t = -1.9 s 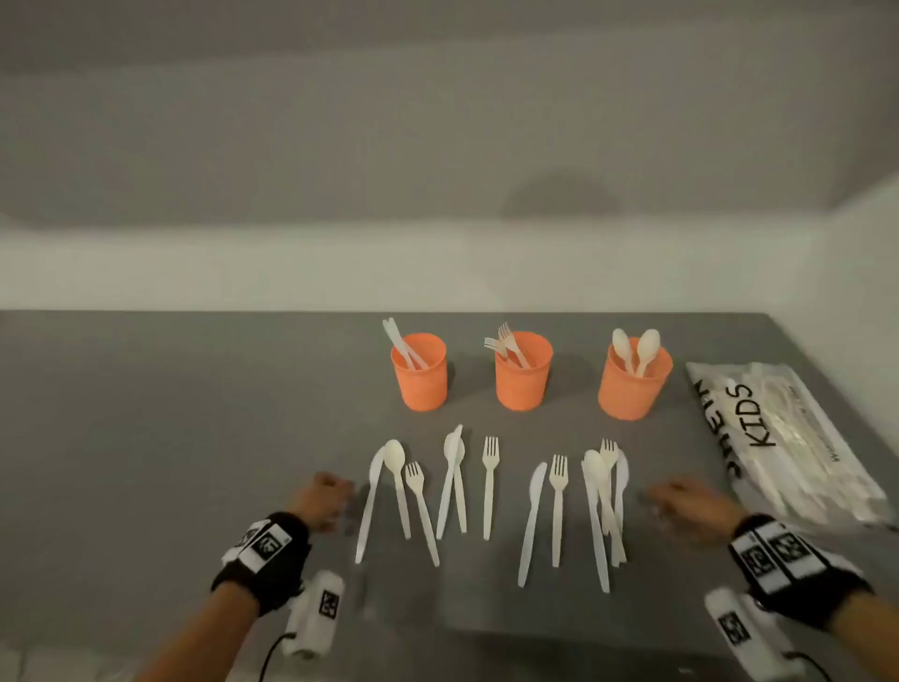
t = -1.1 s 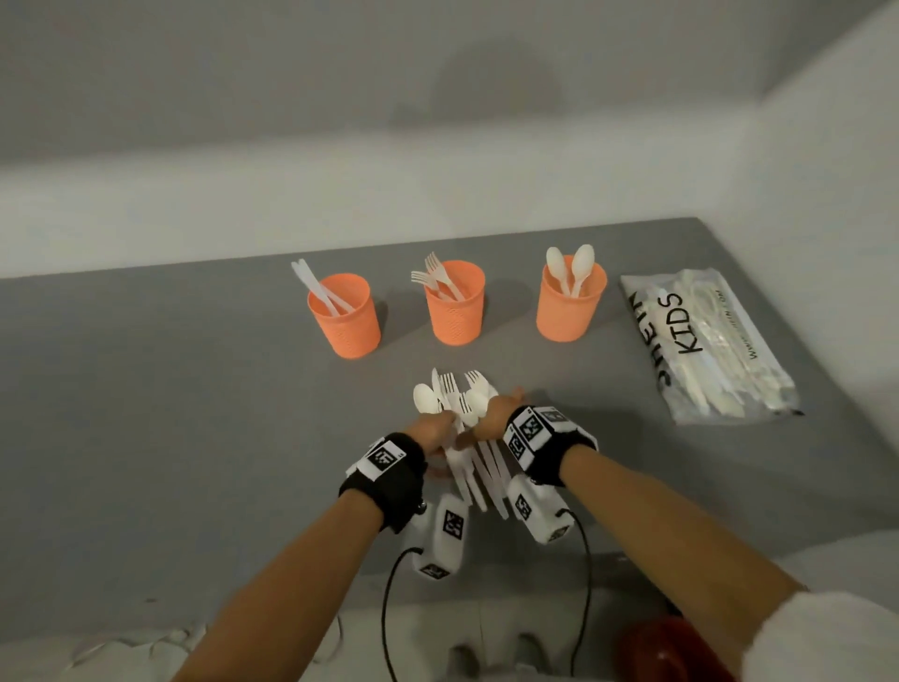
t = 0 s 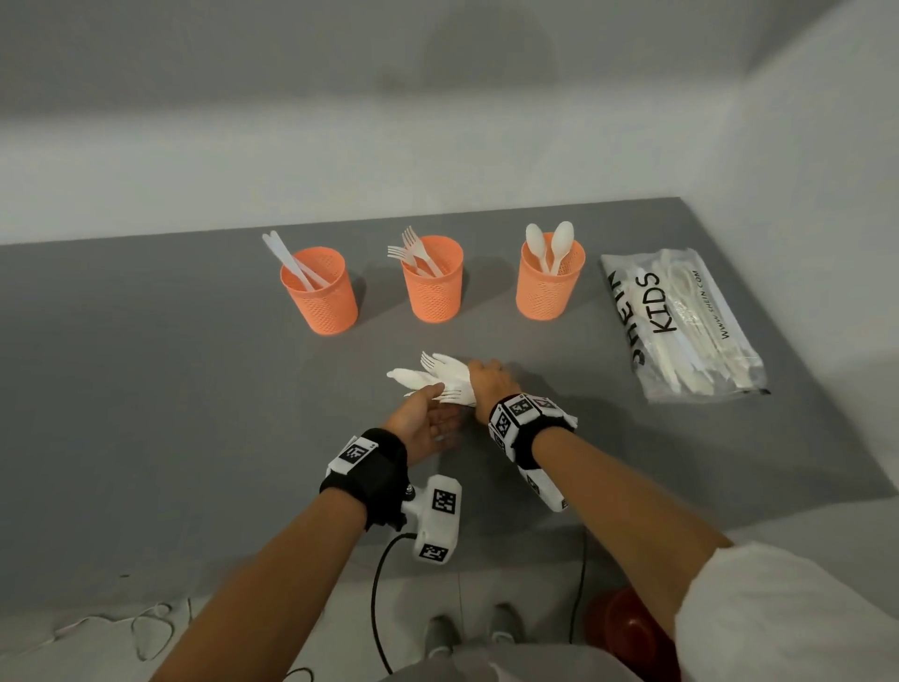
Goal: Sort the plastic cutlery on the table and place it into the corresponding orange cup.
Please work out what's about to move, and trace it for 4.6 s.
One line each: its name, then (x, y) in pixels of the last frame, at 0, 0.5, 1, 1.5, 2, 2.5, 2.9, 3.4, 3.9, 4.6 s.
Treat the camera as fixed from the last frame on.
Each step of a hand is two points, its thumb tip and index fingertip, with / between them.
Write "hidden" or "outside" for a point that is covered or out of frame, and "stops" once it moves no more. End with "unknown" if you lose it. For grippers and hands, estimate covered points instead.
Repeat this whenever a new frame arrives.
bunch of white plastic cutlery with spoons: (447, 380) (483, 286) (466, 304) (503, 298) (502, 295) (470, 281) (434, 296) (447, 281) (462, 290) (470, 299)
bunch of white plastic knives: hidden hidden hidden hidden hidden hidden hidden (396, 256) (391, 276) (380, 274)
left hand: (447, 386)/(464, 402) (428, 373)/(459, 391) (442, 340)/(473, 340) (477, 351)/(500, 364) (456, 339)/(489, 352) (450, 340)/(464, 339) (411, 266)/(408, 279) (392, 252)/(399, 257) (426, 253)/(419, 271) (390, 247)/(401, 264)
right hand: (482, 407)/(477, 370) (457, 319)/(463, 293) (435, 323)/(444, 298) (474, 295)/(475, 305) (474, 310)/(476, 307) (438, 303)/(440, 299) (413, 316)/(406, 315) (418, 294)/(409, 300) (447, 309)/(423, 299) (445, 319)/(437, 315)

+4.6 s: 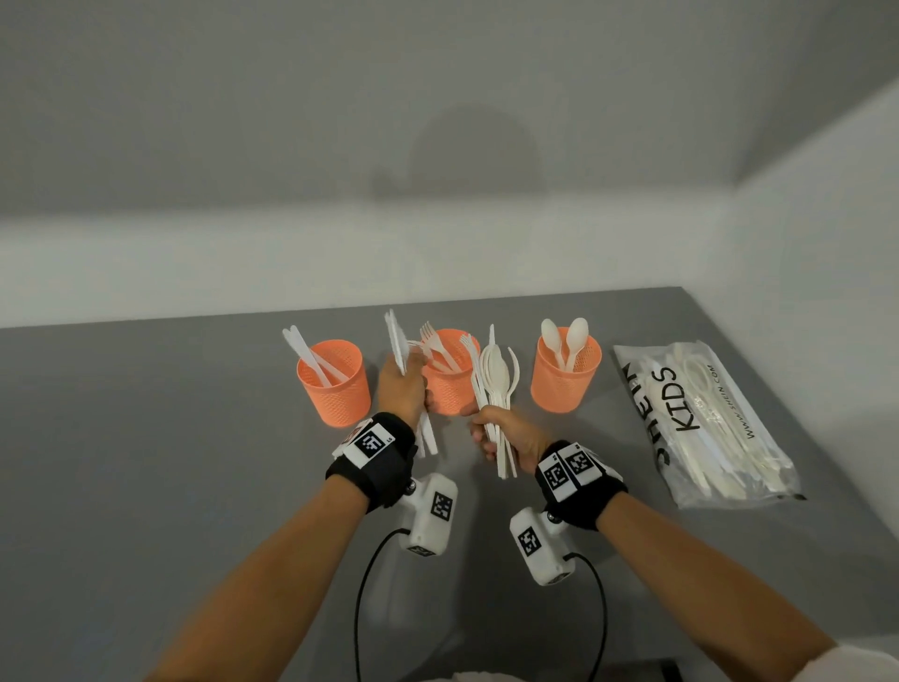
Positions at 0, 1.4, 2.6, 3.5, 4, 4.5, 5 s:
bunch of white plastic cutlery with spoons: (496, 398) (476, 391) (449, 391) (461, 381) (461, 391) (477, 399) (496, 401)
bunch of white plastic knives: (409, 377) (398, 353) (381, 317) (321, 333) (331, 352) stops
left hand: (417, 347)/(429, 365) (419, 325)/(420, 344) (405, 307)/(403, 321) (347, 307)/(330, 320) (379, 314)/(386, 315) (452, 350)/(462, 362) (432, 341)/(437, 354)
right hand: (470, 419)/(463, 415) (449, 403)/(461, 413) (431, 414)/(434, 413) (436, 391)/(452, 402) (434, 388)/(425, 392) (448, 394)/(427, 392) (465, 401)/(469, 406)

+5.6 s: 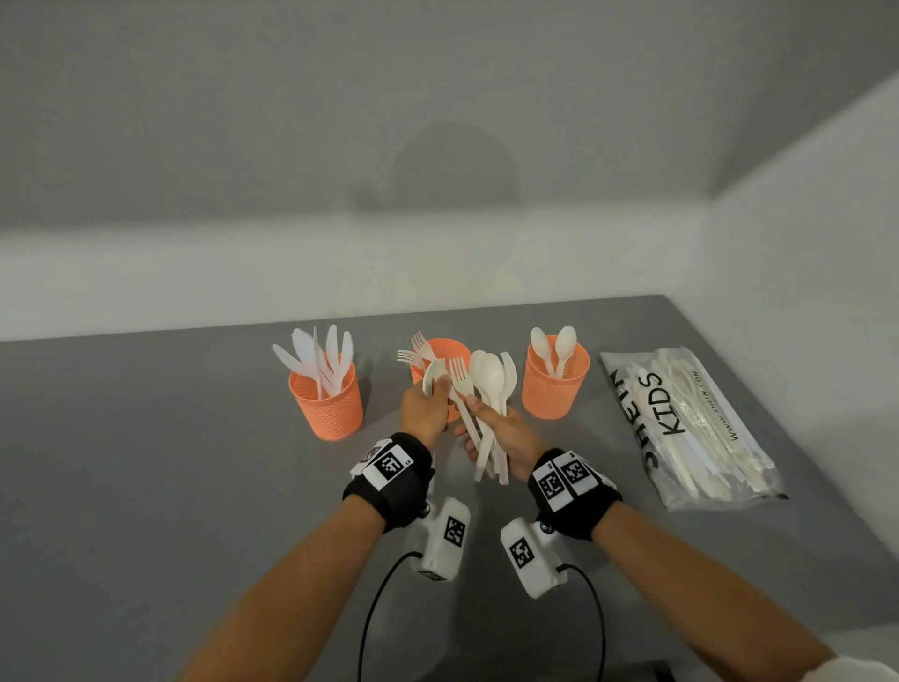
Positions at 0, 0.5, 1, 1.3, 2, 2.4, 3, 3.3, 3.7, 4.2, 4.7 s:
bunch of white plastic cutlery with spoons: (492, 412) (496, 413) (489, 413) (492, 410) (483, 403) (481, 389) (501, 399) (490, 395) (483, 392) (492, 401) (499, 405)
bunch of white plastic forks: (431, 401) (407, 406) (427, 411) (411, 400) (433, 403) (442, 397) (442, 394) (436, 386) (450, 390) (453, 379) (456, 373)
left hand: (442, 376)/(458, 388) (416, 374)/(422, 392) (448, 380)/(455, 395) (411, 360)/(423, 380) (451, 379)/(461, 394) (467, 371)/(469, 381) (471, 368)/(465, 389) (461, 377)/(454, 373) (473, 366)/(474, 389) (469, 369)/(477, 378) (474, 365)/(479, 366)
right hand: (466, 394)/(452, 417) (472, 397)/(460, 414) (459, 400)/(443, 411) (474, 416)/(456, 409) (467, 400)/(466, 402) (466, 387)/(466, 402) (494, 381)/(477, 400) (479, 383)/(474, 398) (468, 388)/(475, 380) (492, 374)/(487, 384) (497, 386)/(486, 397)

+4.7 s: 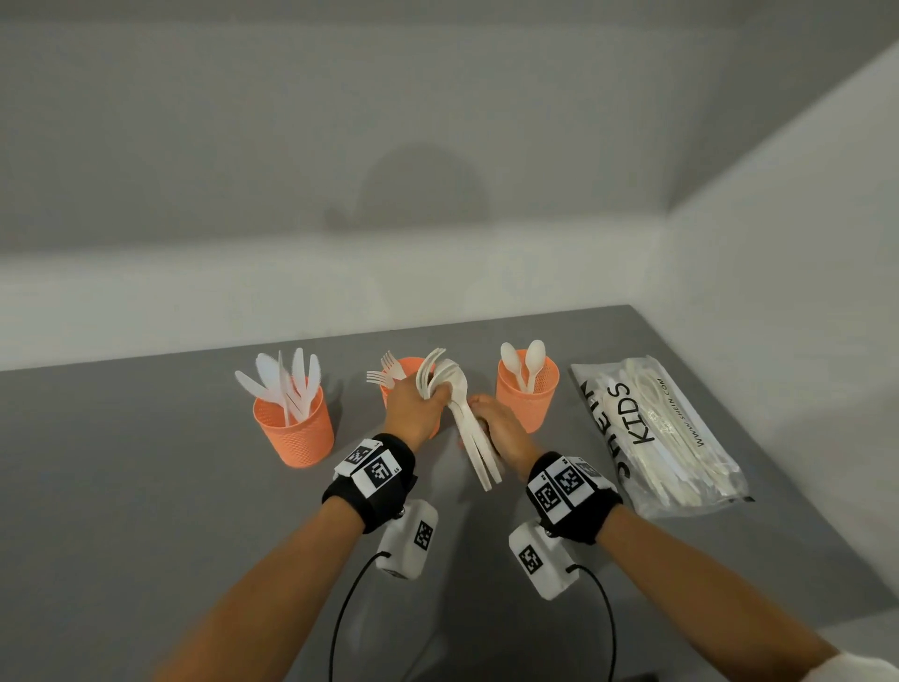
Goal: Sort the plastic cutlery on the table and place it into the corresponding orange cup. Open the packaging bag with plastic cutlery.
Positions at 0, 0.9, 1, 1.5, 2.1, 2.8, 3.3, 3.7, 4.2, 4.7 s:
bunch of white plastic cutlery with spoons: (469, 425) (547, 335) (537, 348) (523, 371) stops
bunch of white plastic forks: (426, 394) (394, 333) (404, 350) (410, 366) (419, 389) stops
left hand: (443, 384)/(448, 386) (412, 300)/(413, 326) (419, 322)/(412, 330) (430, 337)/(437, 337) unknown
right hand: (467, 405)/(456, 418) (522, 307)/(533, 328) (518, 324)/(526, 333) (540, 334)/(529, 325) unknown

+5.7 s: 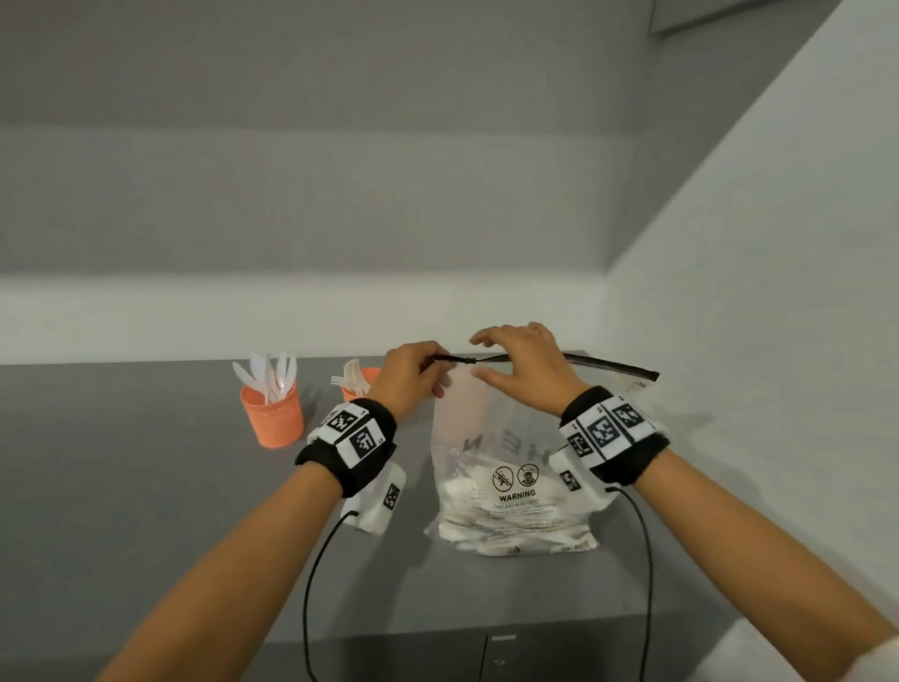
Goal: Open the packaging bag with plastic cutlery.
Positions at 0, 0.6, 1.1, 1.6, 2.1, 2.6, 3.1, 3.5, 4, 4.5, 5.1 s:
clear SHEIN zip bag of cutlery: (511, 457) (517, 454) (524, 456) (532, 465) (525, 474) (520, 500) (522, 501) (520, 515) (502, 497) (481, 498) (483, 496)
left hand: (445, 362)/(452, 366) (425, 349)/(438, 349) (468, 352)/(458, 365) (520, 361)/(513, 366) (477, 432)/(466, 414) (458, 440)/(472, 432) (463, 466)/(469, 476) (467, 467)/(482, 474) (440, 459)/(455, 469) (450, 462)/(425, 452) (432, 462)/(438, 474)
right hand: (473, 363)/(472, 342) (574, 360)/(577, 358) (625, 374)/(627, 365) (617, 388)/(621, 377) (611, 390)/(603, 382) (562, 516)/(578, 523) (586, 447)/(578, 450) (573, 497)/(572, 503) (571, 452)/(553, 455) (519, 487)/(544, 464) (541, 471)/(523, 471)

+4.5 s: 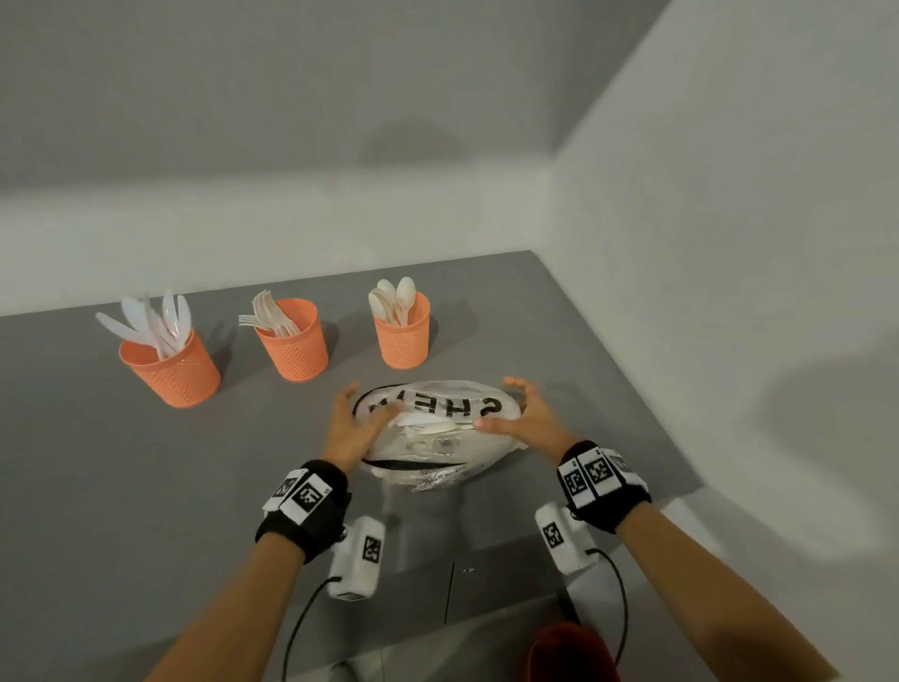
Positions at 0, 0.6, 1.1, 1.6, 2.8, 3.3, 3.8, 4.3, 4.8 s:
clear SHEIN zip bag of cutlery: (435, 432) (438, 430) (432, 421) (432, 425) (444, 421) (446, 427) (450, 422) stops
left hand: (397, 400)/(368, 390) (377, 400)/(385, 414) (349, 382)/(358, 380) (379, 438)/(381, 421) (390, 436)/(390, 386) (402, 443)/(390, 398) (391, 427)/(395, 389) (394, 424)/(394, 393) (398, 424)/(398, 395)
right hand: (476, 417)/(500, 385) (497, 394)/(478, 398) (505, 374)/(499, 356) (509, 442)/(490, 438) (509, 406)/(485, 376) (460, 451)/(458, 407) (463, 449)/(457, 418) (454, 431)/(452, 409) (447, 435)/(450, 423)

